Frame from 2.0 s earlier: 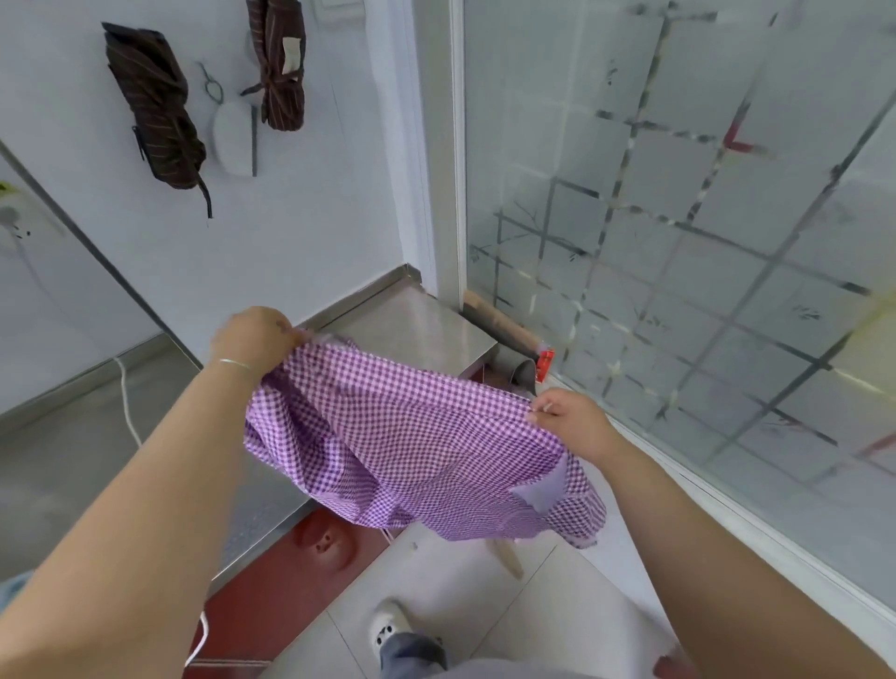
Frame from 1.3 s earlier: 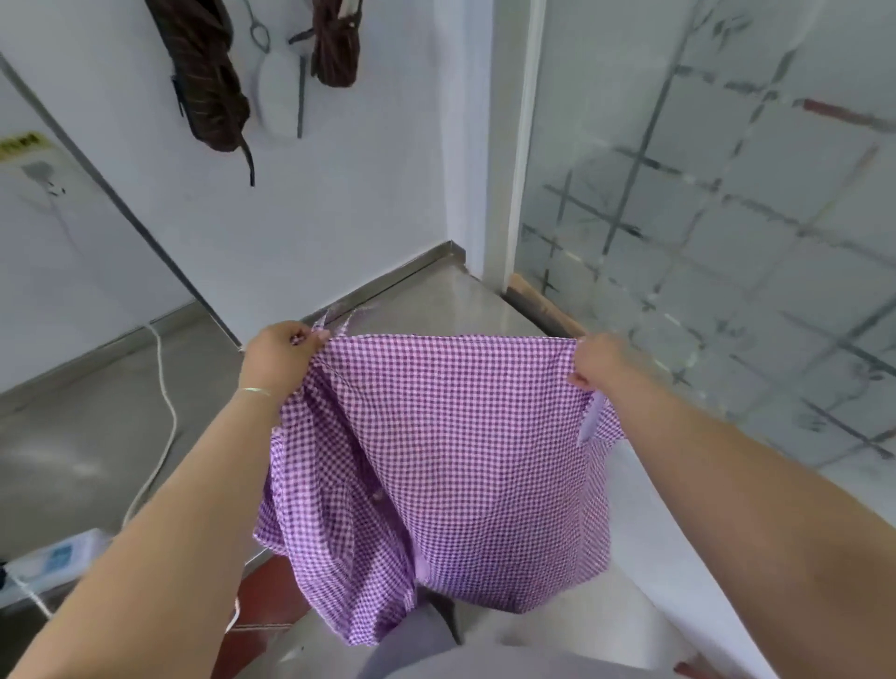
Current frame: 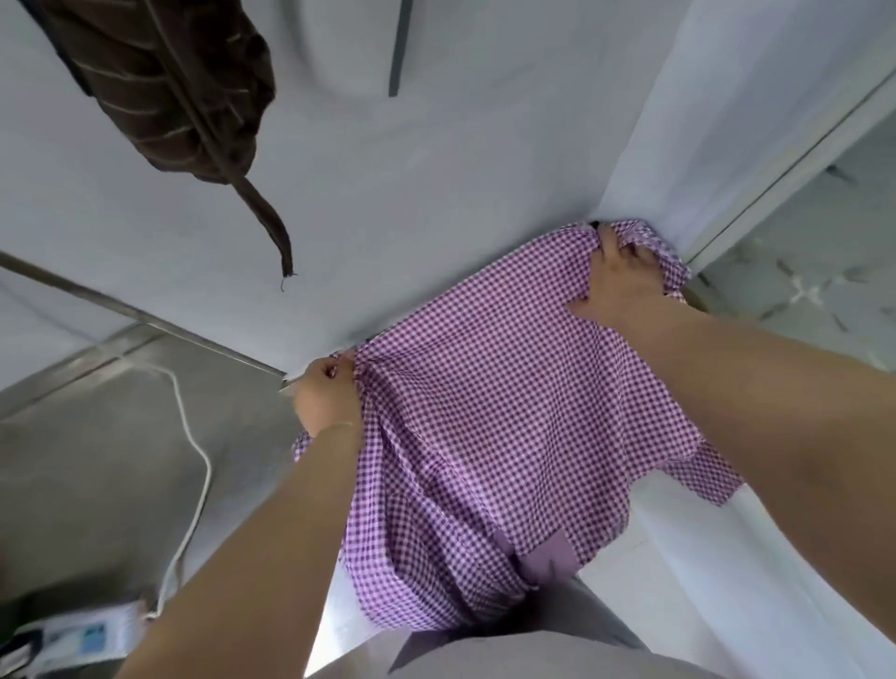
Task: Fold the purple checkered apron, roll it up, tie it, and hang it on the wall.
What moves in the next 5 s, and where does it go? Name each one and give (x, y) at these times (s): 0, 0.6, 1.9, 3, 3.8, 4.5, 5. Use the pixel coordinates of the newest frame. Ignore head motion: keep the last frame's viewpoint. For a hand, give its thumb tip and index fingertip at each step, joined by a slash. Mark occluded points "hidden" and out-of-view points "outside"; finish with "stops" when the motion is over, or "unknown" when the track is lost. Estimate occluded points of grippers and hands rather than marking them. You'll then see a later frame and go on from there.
purple checkered apron: (497, 420) (516, 409) (524, 425) (466, 445) (458, 439) (456, 448) (457, 451)
left hand: (342, 352)/(341, 367) (426, 403)/(397, 362) (338, 432)/(333, 443) (187, 488)/(192, 502) (397, 522)/(402, 474) (347, 505)/(351, 456) (345, 493)/(350, 446)
right hand: (566, 307)/(592, 236) (555, 302)/(582, 231) (468, 434)/(476, 366) (458, 436)/(477, 362) (460, 436)/(477, 362) (405, 569)/(441, 544) (444, 491)/(448, 490)

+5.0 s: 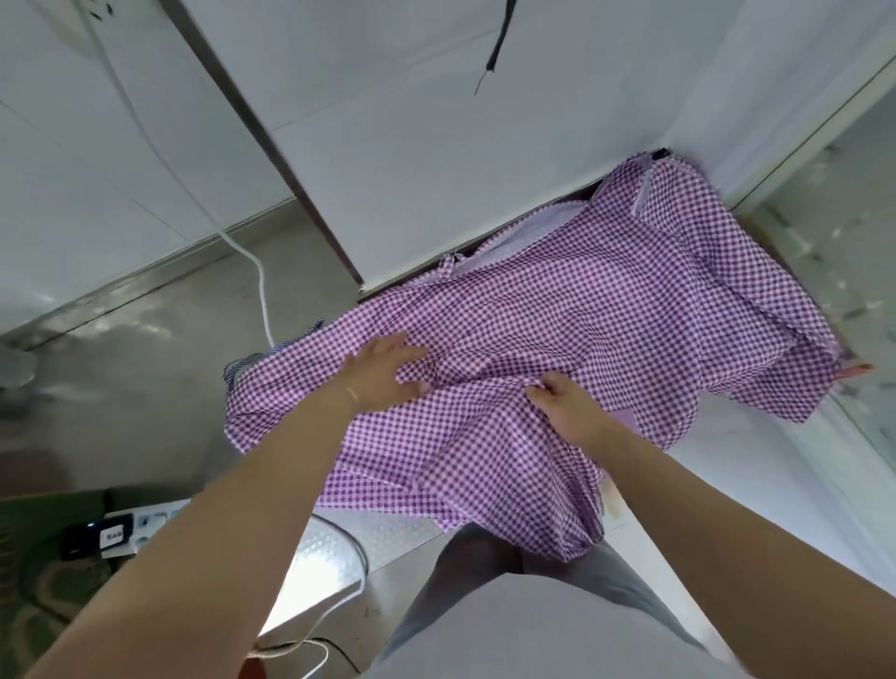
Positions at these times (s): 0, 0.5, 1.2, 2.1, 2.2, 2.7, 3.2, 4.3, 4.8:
purple checkered apron: (539, 350) (544, 331) (560, 312) (550, 334) (547, 335) (545, 336) (532, 351) (540, 347) (548, 343)
left hand: (430, 388)/(428, 350) (456, 397)/(483, 384) (443, 288)/(454, 278) (401, 386)/(376, 360) (367, 394)/(337, 376) (288, 408)/(285, 431) (247, 424)/(230, 439) (531, 336)/(518, 269) (532, 336)/(524, 265)
right hand: (529, 385)/(526, 390) (500, 344)/(505, 350) (505, 396)/(511, 332) (610, 311)/(619, 314) (565, 322)/(572, 314) (504, 427)/(498, 399) (483, 442)/(472, 420) (627, 287)/(617, 260) (620, 284)/(612, 265)

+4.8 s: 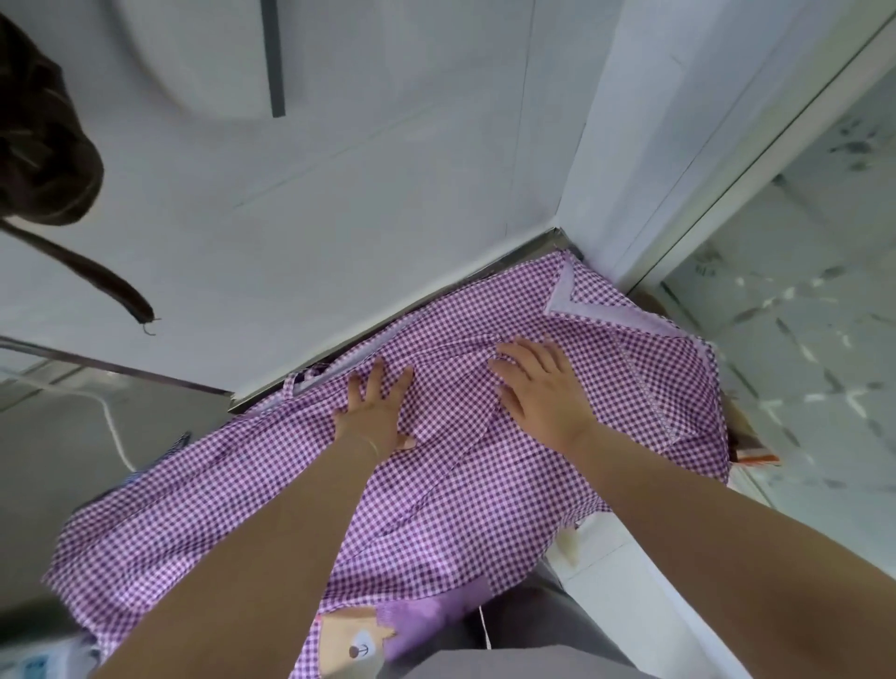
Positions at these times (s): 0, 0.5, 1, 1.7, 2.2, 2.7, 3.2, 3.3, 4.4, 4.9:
purple checkered apron: (427, 455) (404, 453) (418, 460) (433, 462) (434, 456) (439, 487) (420, 531) (408, 539) (364, 461) (389, 455)
left hand: (416, 442)/(408, 363) (428, 526)/(418, 484) (421, 534)/(423, 479) (419, 538)/(422, 483) (417, 537)/(422, 479) (413, 537)/(413, 481) outside/(371, 659) (320, 678)/(340, 646) (235, 420)/(236, 433) (258, 450)/(271, 448)
right hand: (499, 390)/(495, 366) (454, 461)/(450, 419) (498, 603)/(448, 590) (460, 603)/(418, 586) (464, 569)/(424, 555) (487, 614)/(464, 588) (540, 654)/(589, 645) (546, 637)/(620, 627) (447, 337)/(458, 338) (376, 438)/(386, 376)

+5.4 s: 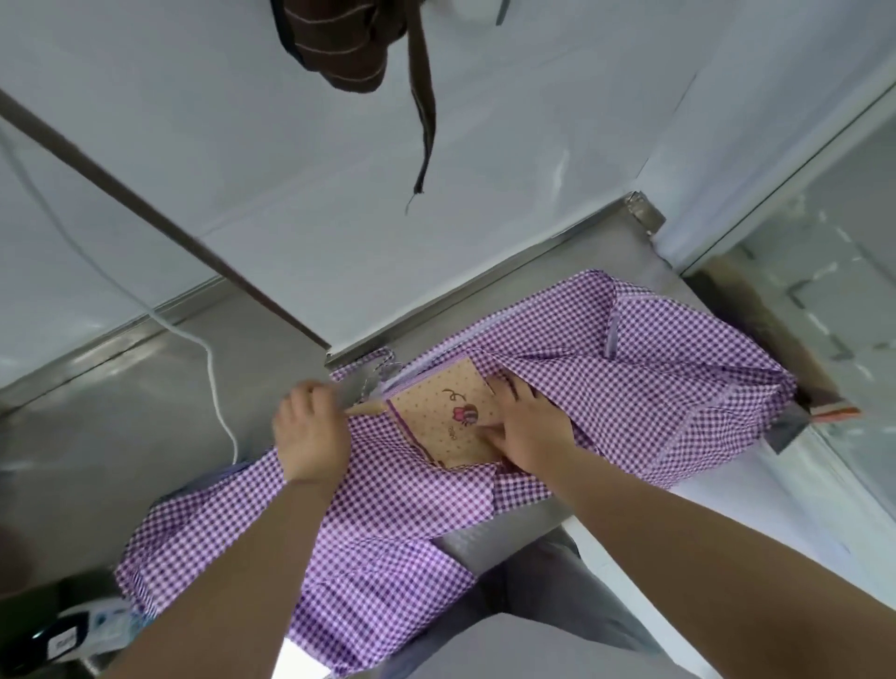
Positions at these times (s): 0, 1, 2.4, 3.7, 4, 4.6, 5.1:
purple checkered apron: (462, 441) (482, 424) (504, 406) (490, 412) (479, 419) (478, 426) (478, 428)
left hand: (343, 410)/(342, 398) (540, 392)/(507, 325) (502, 340)/(468, 323) (387, 431)/(344, 417) (354, 415)/(338, 400) (441, 472)/(444, 437) (453, 482)/(450, 434)
right hand: (474, 425)/(491, 369) (622, 326)/(616, 307) (741, 339)/(771, 375) (532, 420)/(558, 366) (538, 407)/(553, 369) (514, 485)/(506, 496) (512, 475)/(519, 479)

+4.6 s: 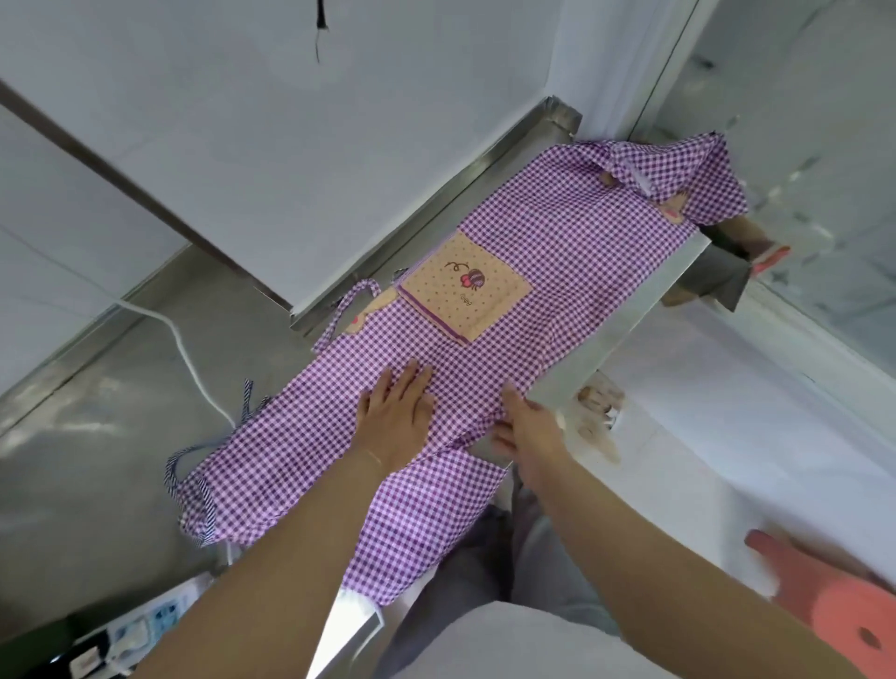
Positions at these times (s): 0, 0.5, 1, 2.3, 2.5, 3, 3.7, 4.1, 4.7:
purple checkered apron: (455, 343) (455, 343) (453, 354) (468, 375) (467, 378) (471, 391) (467, 351) (472, 342) (463, 339)
left hand: (431, 393)/(426, 365) (444, 399)/(431, 361) (453, 427)/(431, 374) (384, 587)/(401, 613) (373, 601)/(376, 598) (340, 549)/(394, 557) (324, 441)/(340, 444) (320, 403)/(336, 413) (329, 412)/(301, 411)
right hand: (502, 386)/(499, 403) (497, 372)/(506, 383) (458, 470)/(463, 472) (452, 467)/(441, 436) (453, 471)/(442, 435) (405, 614)/(445, 590) (407, 451)/(424, 436) (530, 292)/(537, 258) (501, 316)/(505, 296)

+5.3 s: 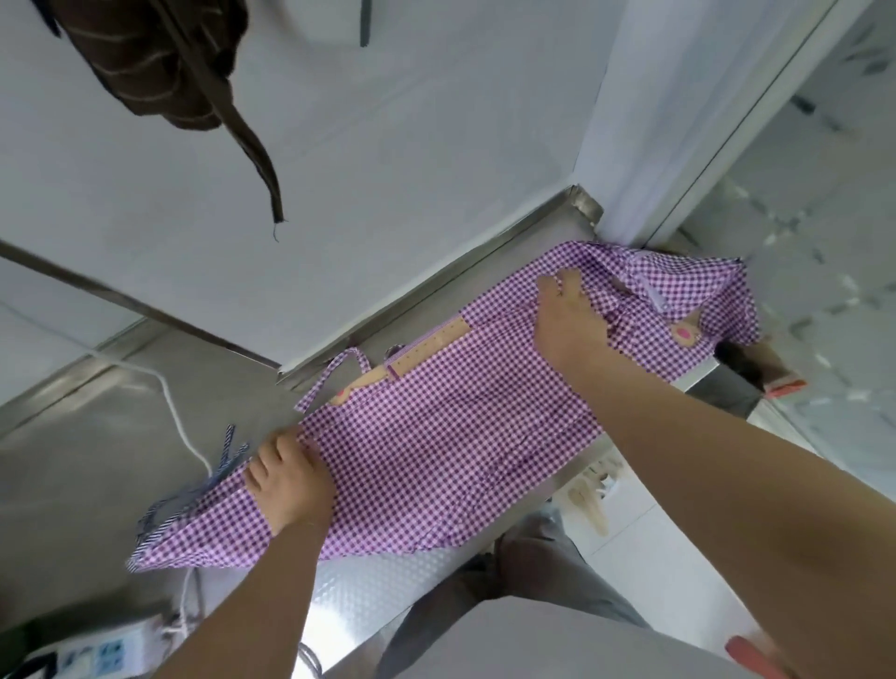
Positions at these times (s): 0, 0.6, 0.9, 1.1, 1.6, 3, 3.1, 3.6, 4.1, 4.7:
purple checkered apron: (462, 406) (474, 396) (469, 391) (465, 394) (453, 399) (444, 409) (444, 403) (442, 395) (445, 429) (442, 429)
left hand: (314, 454)/(298, 442) (463, 427)/(433, 388) (455, 431)/(432, 389) (464, 501)/(455, 468) (405, 573)/(414, 504) (357, 437)/(347, 454) (351, 429)/(339, 447) (354, 420)/(340, 406) (426, 379)/(423, 384) (466, 403)/(451, 371)
right hand: (546, 327)/(543, 286) (545, 324)/(544, 293) (487, 482)/(469, 451) (487, 480)/(482, 457) (465, 560)/(455, 493) (513, 387)/(524, 375) (512, 379)/(519, 360) (491, 344)/(529, 351) (483, 374)/(512, 378) (475, 381)/(501, 373)

